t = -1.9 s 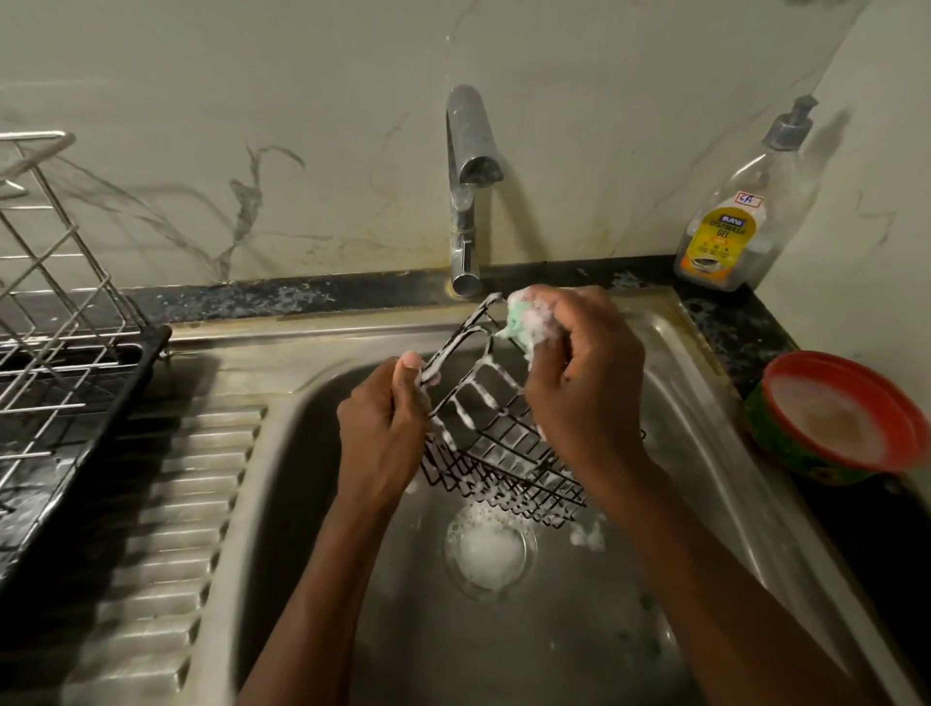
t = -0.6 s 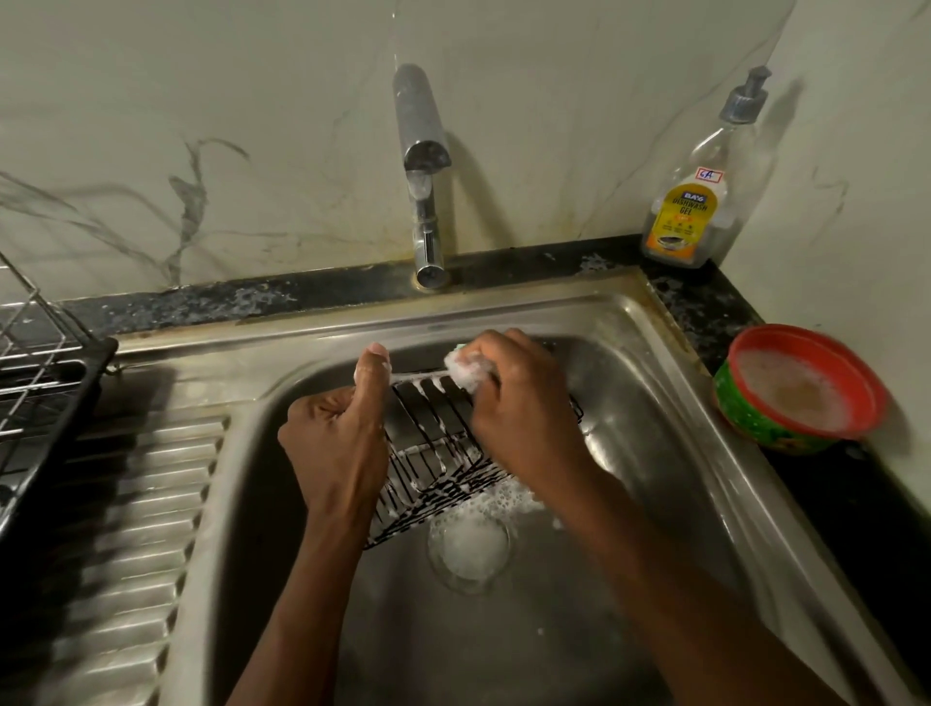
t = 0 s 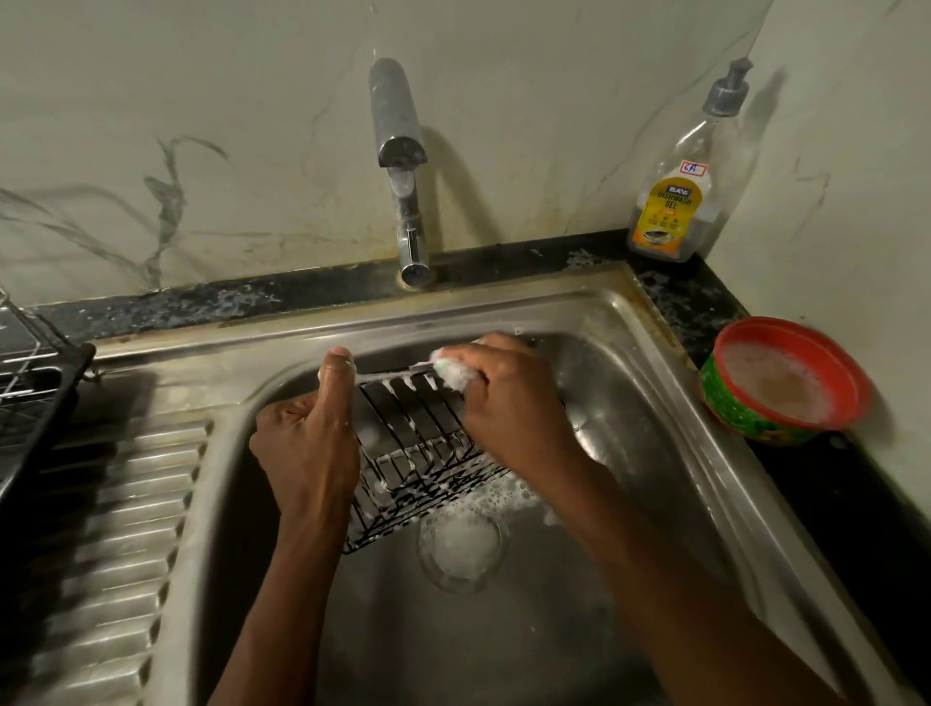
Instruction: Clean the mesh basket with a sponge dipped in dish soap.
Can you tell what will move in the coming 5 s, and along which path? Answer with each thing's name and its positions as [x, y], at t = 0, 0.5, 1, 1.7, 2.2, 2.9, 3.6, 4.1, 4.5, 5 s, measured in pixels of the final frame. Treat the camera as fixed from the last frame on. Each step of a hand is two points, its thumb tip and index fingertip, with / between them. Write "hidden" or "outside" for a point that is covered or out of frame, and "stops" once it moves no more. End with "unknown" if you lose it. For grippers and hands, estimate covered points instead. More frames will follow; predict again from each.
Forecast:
black wire mesh basket: [433, 444] [427, 444] [419, 457] [420, 453] [420, 450] [427, 448] [431, 448] stops
soapy green sponge: [454, 371] [433, 369] [397, 403] [426, 396] [434, 391] [473, 404] [479, 380] [484, 369] [496, 365] [513, 355]
left hand: [339, 345]/[341, 431] [341, 350]/[355, 427] [337, 357]/[359, 425] [339, 356]/[346, 434] stops
right hand: [488, 373]/[456, 345] [452, 369]/[423, 340] [401, 411]/[375, 394] [444, 389]/[411, 374] [448, 402]/[412, 372] [471, 415]/[458, 402] [471, 384]/[462, 370] [478, 372]/[473, 354] [498, 368]/[486, 351] [532, 355]/[509, 340]

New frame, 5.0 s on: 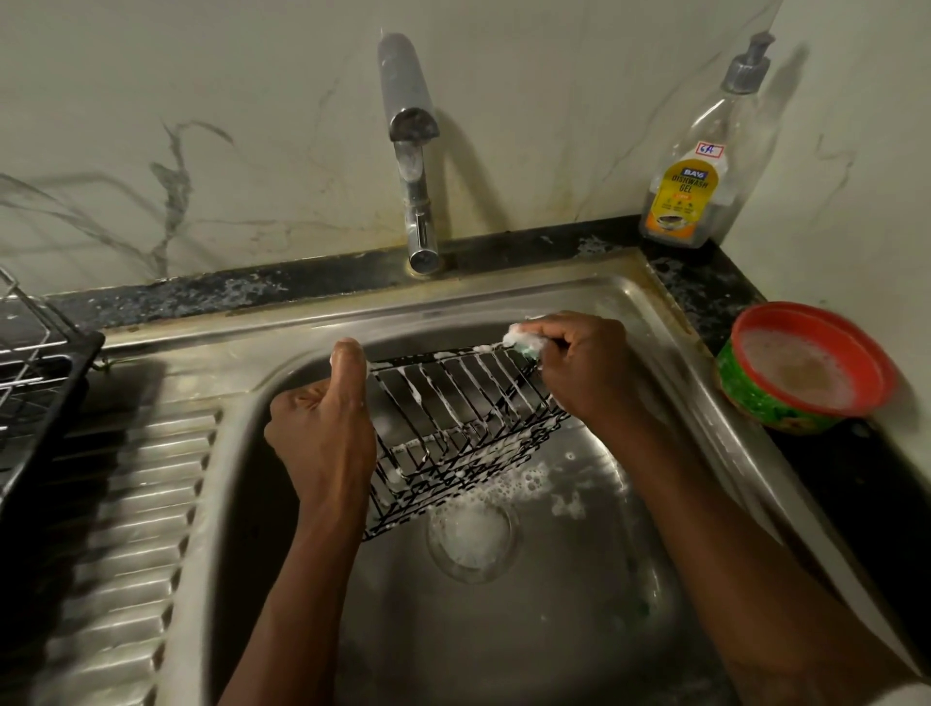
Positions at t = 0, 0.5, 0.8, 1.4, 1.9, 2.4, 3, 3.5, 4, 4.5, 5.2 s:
black wire mesh basket: [448, 432] [449, 428] [454, 427] [453, 455] [460, 454] [461, 453] [465, 455] [459, 455] stops
soapy green sponge: [524, 342] [541, 343] [571, 370] [562, 356] [454, 377] [516, 369] [441, 358] [422, 365] [495, 370] [520, 375] [495, 386]
left hand: [347, 337]/[358, 415] [348, 337]/[359, 414] [351, 334]/[367, 409] [333, 340]/[343, 391] [335, 366]/[342, 404] [334, 370]/[351, 414] [342, 363]/[365, 417] [334, 365]/[358, 420] [332, 366]/[354, 415] stops
right hand: [543, 342]/[520, 327] [558, 340]/[536, 324] [583, 361]/[563, 350] [570, 370]/[554, 330] [483, 402]/[441, 347] [516, 367]/[509, 351] [488, 382]/[453, 339] [446, 390]/[417, 343] [498, 389]/[477, 352] [534, 395]/[516, 361] [516, 394]/[503, 373]

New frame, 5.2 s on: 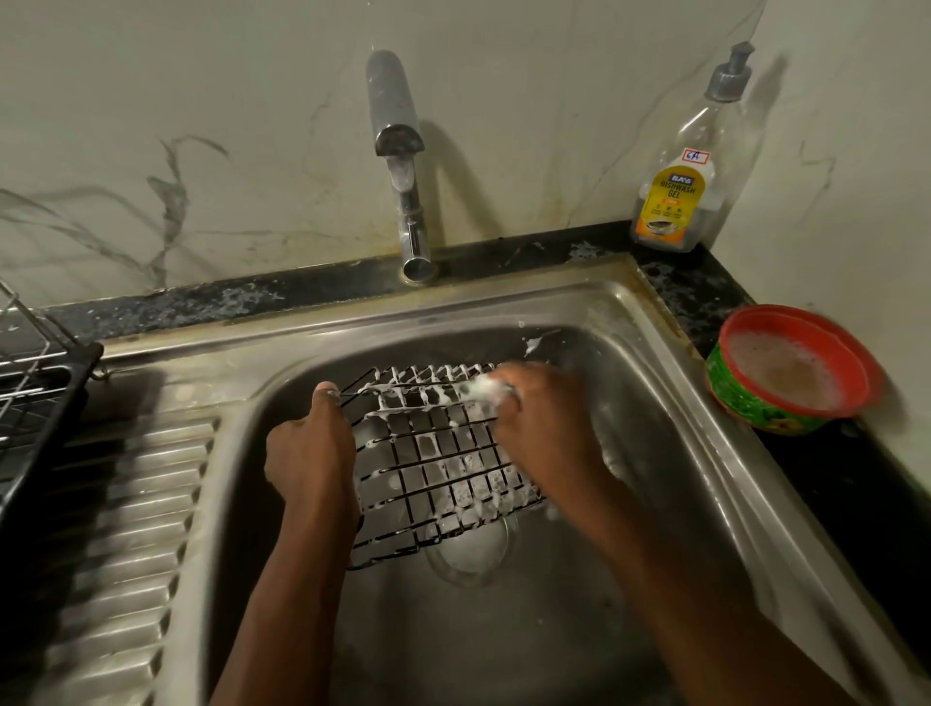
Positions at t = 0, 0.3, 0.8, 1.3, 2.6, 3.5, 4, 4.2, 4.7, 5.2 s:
black wire mesh basket: [448, 460] [449, 458] [441, 460] [446, 452] [427, 456] stops
soapy green sponge: [489, 392] [526, 376] [505, 401] [380, 438] [460, 432] [366, 493] [538, 438] [486, 463] [515, 463] [475, 476]
left hand: [328, 375]/[346, 420] [322, 377]/[344, 420] [323, 378]/[342, 419] [319, 378]/[339, 417] [306, 382]/[324, 410] [298, 388]/[313, 418] [299, 387]/[318, 420] [296, 389]/[314, 417] stops
right hand: [509, 399]/[497, 379] [527, 401]/[520, 357] [519, 423]/[508, 394] [394, 455]/[371, 435] [461, 462]/[440, 436] [389, 507]/[365, 492] [545, 454]/[539, 426] [482, 486]/[470, 461] [524, 481]/[522, 453] [501, 492]/[490, 466]

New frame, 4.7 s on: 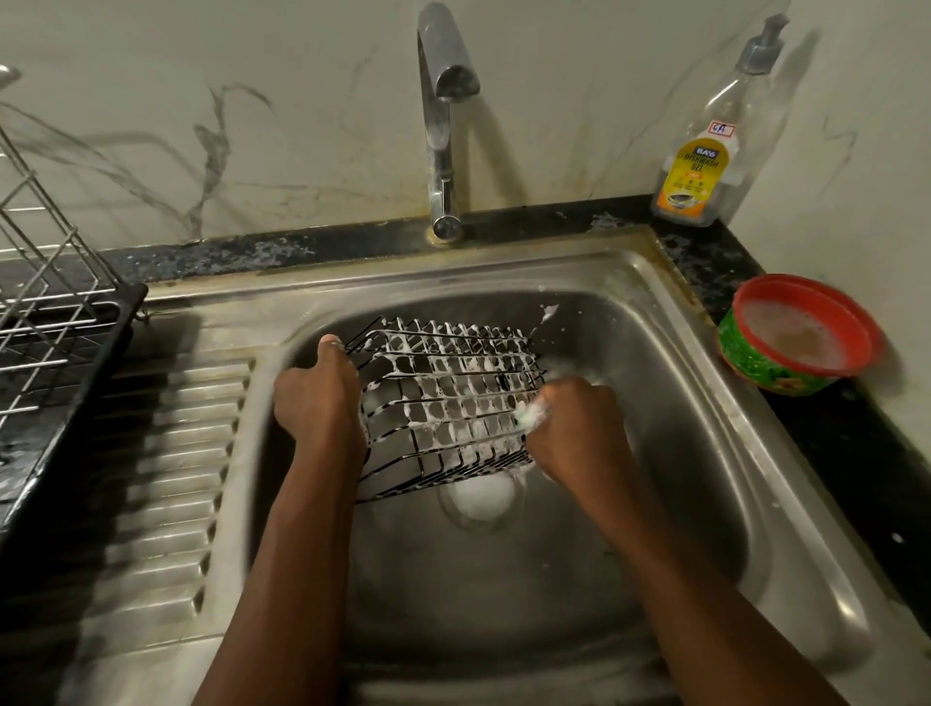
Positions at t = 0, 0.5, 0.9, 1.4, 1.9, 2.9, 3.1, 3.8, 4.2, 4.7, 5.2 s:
black wire mesh basket: [444, 405] [447, 405] [454, 403] [459, 400] [467, 380] [467, 372] [457, 365] [451, 376] [457, 382] [466, 384] [467, 372]
soapy green sponge: [531, 415] [494, 423] [561, 404] [466, 335] [440, 271] [428, 282] [465, 278] [457, 311] [435, 335] [430, 316] [468, 320]
left hand: [334, 333]/[348, 358] [332, 338]/[342, 360] [336, 335]/[349, 362] [367, 366]/[378, 351] [366, 308]/[394, 352] [384, 295]/[413, 346] [366, 298]/[404, 344] [366, 297]/[396, 350] [379, 299]/[407, 348] [379, 301]/[405, 349] [383, 291]/[406, 346]
right hand: [539, 431]/[537, 407] [518, 438]/[508, 414] [558, 419]/[555, 399] [480, 339]/[462, 318] [425, 280]/[403, 261] [442, 276]/[422, 253] [482, 287]/[453, 257] [465, 323]/[438, 308] [446, 337]/[417, 310] [426, 329]/[416, 303] [471, 327]/[446, 320]

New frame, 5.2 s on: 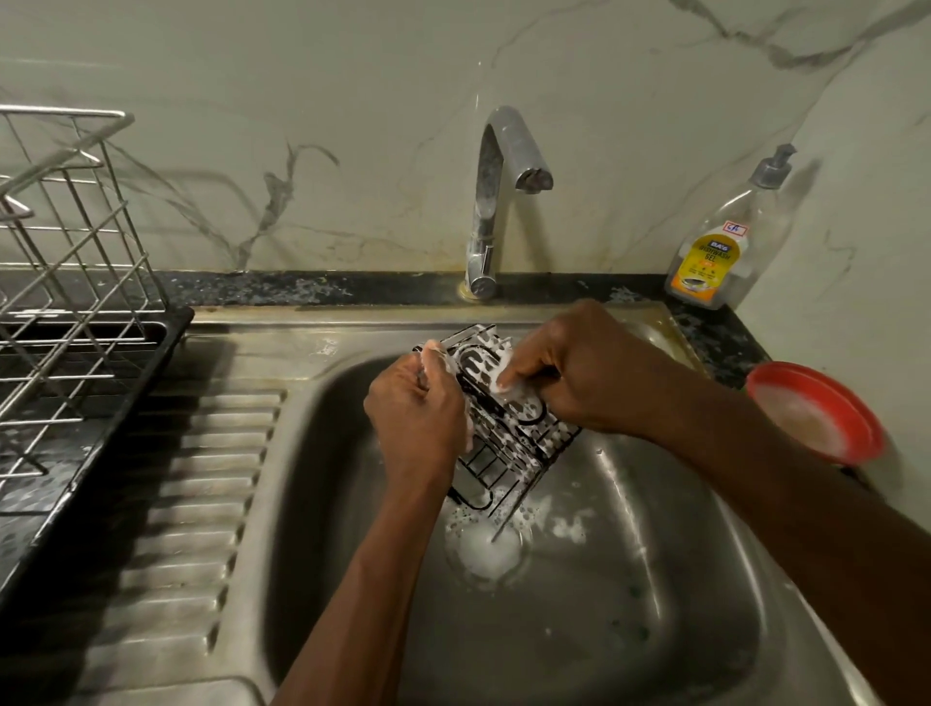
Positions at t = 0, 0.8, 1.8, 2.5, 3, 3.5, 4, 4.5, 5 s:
black wire mesh basket: [499, 425] [476, 411] [465, 428] [480, 441] [484, 443] [465, 449] [468, 452] [479, 458] [465, 463]
soapy green sponge: [508, 377] [503, 333] [482, 356] [446, 405] [474, 375] [475, 404] [431, 424] [500, 399] [484, 424]
left hand: [428, 342]/[441, 395] [458, 352]/[495, 391] [382, 385]/[396, 357] [385, 409]/[393, 391] [400, 407]/[393, 409] [361, 377]/[372, 374] [375, 396]/[381, 392] [387, 384]/[394, 379] [376, 395]/[387, 389]
right hand: [509, 384]/[488, 375] [518, 342]/[506, 316] [513, 378]/[495, 347] [473, 407]/[449, 385] [489, 390]/[470, 367] [486, 422]/[463, 398] [453, 432]/[429, 418] [512, 411]/[491, 394] [493, 429]/[475, 415]

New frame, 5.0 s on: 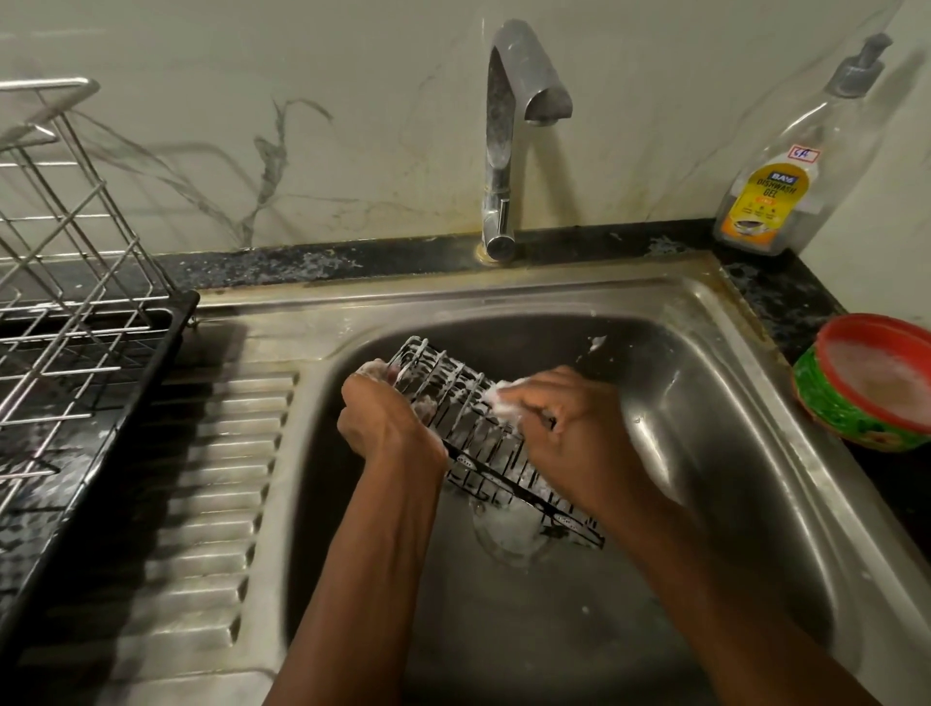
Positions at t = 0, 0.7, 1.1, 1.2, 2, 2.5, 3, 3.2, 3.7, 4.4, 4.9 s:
black wire mesh basket: [489, 443] [494, 438] [488, 434] [499, 438] [484, 438] [495, 441] [495, 442] [502, 441] [493, 382] [515, 417] [518, 421]
soapy green sponge: [508, 400] [522, 408] [498, 445] [523, 394] [514, 432] [552, 432] [558, 463] [574, 413] [611, 424] [637, 380] [631, 368]
left hand: [390, 374]/[401, 367] [380, 378]/[394, 369] [378, 381]/[394, 371] [378, 382]/[394, 372] [379, 380]/[395, 372] [382, 384]/[397, 375] [388, 375]/[401, 366] [394, 374]/[402, 356] [541, 312]/[554, 352] [642, 468]/[644, 470] [640, 448]/[612, 443]
right hand: [518, 405]/[497, 391] [519, 423]/[494, 405] [519, 435]/[495, 421] [539, 399]/[520, 378] [535, 450]/[503, 437] [583, 440]/[555, 422] [588, 472]/[563, 459] [600, 423]/[578, 402] [647, 436]/[612, 432] [659, 394]/[637, 372] [663, 378]/[640, 362]

